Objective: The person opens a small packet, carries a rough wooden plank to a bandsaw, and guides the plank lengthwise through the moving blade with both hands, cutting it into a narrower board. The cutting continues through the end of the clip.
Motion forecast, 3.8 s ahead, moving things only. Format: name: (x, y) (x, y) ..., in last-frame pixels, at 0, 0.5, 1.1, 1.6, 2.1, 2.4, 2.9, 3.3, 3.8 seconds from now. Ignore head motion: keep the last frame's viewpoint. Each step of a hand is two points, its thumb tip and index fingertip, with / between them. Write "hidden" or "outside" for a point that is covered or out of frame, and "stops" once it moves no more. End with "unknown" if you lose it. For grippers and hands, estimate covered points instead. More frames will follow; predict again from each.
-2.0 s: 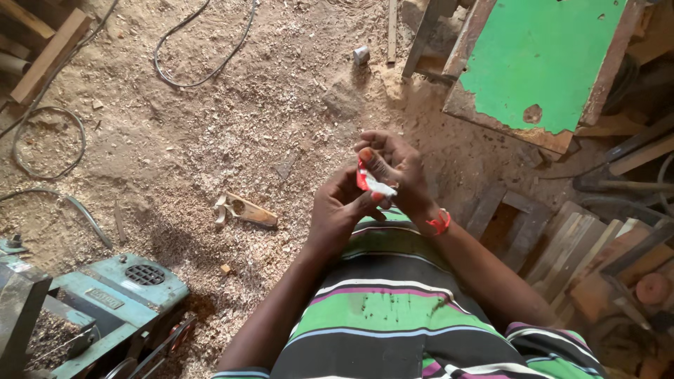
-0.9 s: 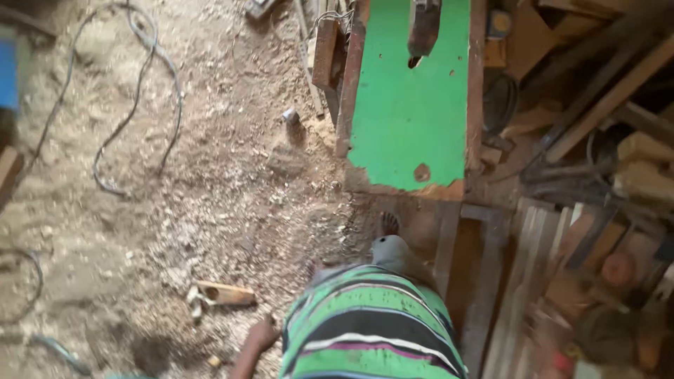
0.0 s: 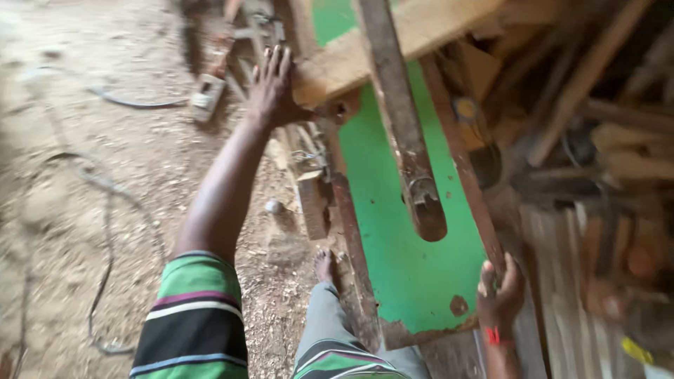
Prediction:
rough wooden plank: (405, 34) (350, 105) (331, 299) (412, 285) (447, 248) (450, 250) (457, 254) (453, 261) (439, 248)
left hand: (320, 116)/(292, 39) (326, 187)/(281, 145) outside outside/(324, 356) (442, 224)/(396, 167) (452, 233)/(412, 172) (347, 213)/(315, 186) (321, 188)/(315, 187) (320, 174)/(306, 156)
right hand: (486, 257)/(510, 248) (488, 251)/(506, 241) (474, 237)/(503, 221) (484, 231)/(521, 205) (497, 183)/(542, 171) (504, 193)/(548, 176) (518, 193)/(558, 179) (519, 198)/(557, 182) (538, 145)/(565, 121)

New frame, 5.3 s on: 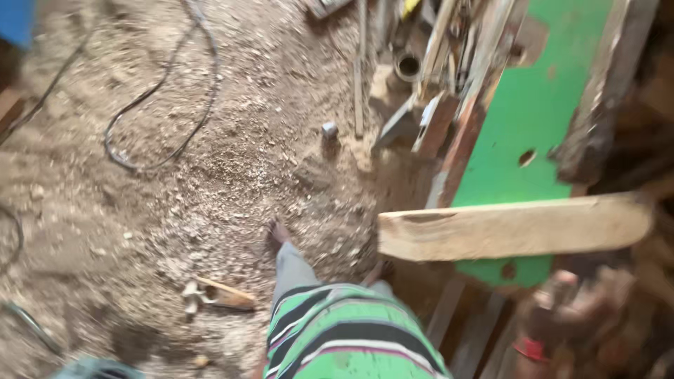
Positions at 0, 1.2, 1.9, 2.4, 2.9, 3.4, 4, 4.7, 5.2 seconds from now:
left hand: (294, 311)/(275, 307) (189, 212)/(191, 220) outside outside outside outside outside outside outside
right hand: (578, 283)/(628, 274) (416, 170)/(425, 148) (272, 44)/(280, 53) outside (313, 29)/(313, 34) (322, 17)/(323, 20) (319, 21)/(321, 27) (270, 24)/(280, 40) (222, 59)/(225, 81)

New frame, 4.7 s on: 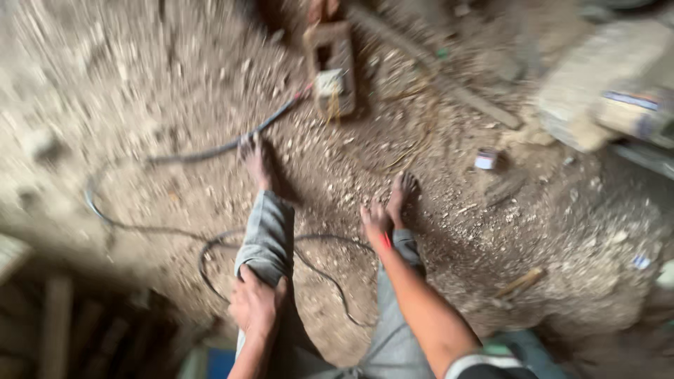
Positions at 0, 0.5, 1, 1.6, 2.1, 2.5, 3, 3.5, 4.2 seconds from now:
left hand: (290, 271)/(237, 257) (384, 269)/(355, 233) (609, 299)/(604, 272) outside outside outside outside outside outside
right hand: (353, 194)/(369, 183) (502, 350)/(502, 338) outside/(508, 378) (650, 351)/(638, 342) outside outside outside outside outside

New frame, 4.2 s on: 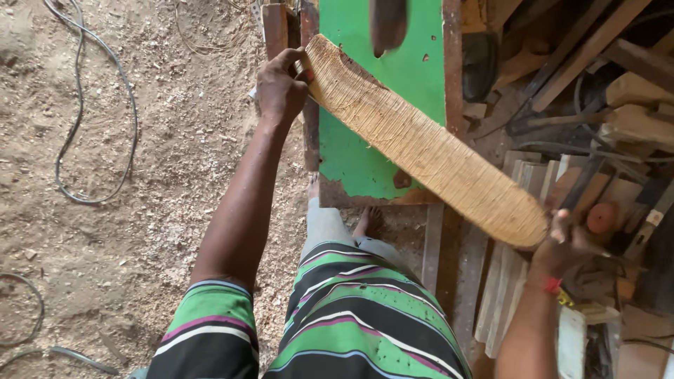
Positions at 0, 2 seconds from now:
rough wooden plank: (421, 145) (384, 113)
left hand: (313, 69)/(312, 52) (302, 4)/(282, 1)
right hand: (568, 204)/(559, 206) (491, 166)/(512, 147)

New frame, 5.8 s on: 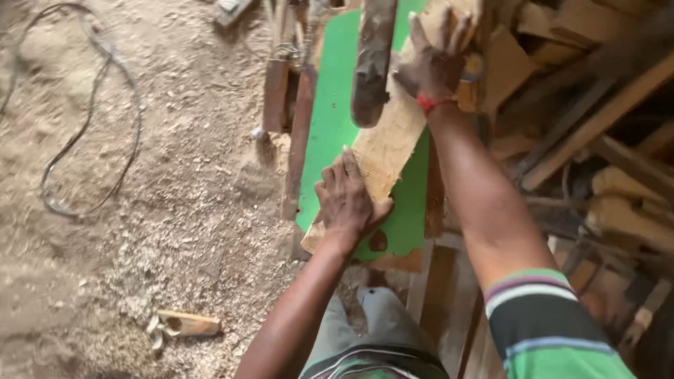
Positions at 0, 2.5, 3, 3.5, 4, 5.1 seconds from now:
rough wooden plank: (392, 132) (391, 146) (393, 141) (397, 141) (395, 144) (392, 145)

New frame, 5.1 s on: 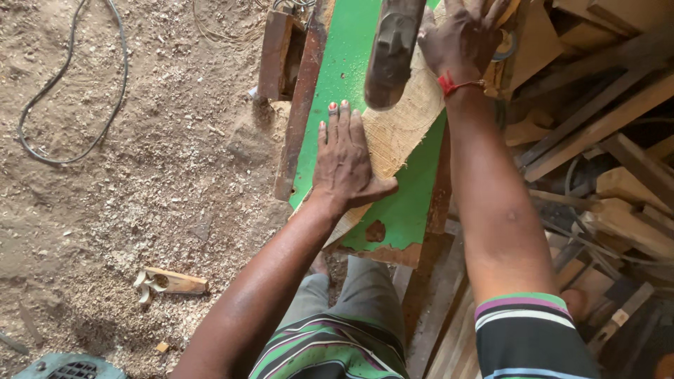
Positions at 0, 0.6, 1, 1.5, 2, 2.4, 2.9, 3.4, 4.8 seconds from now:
right hand: (424, 11)/outside (418, 13)/outside outside outside outside (422, 4)/outside (414, 14)/outside (412, 17)/outside (402, 13)/outside

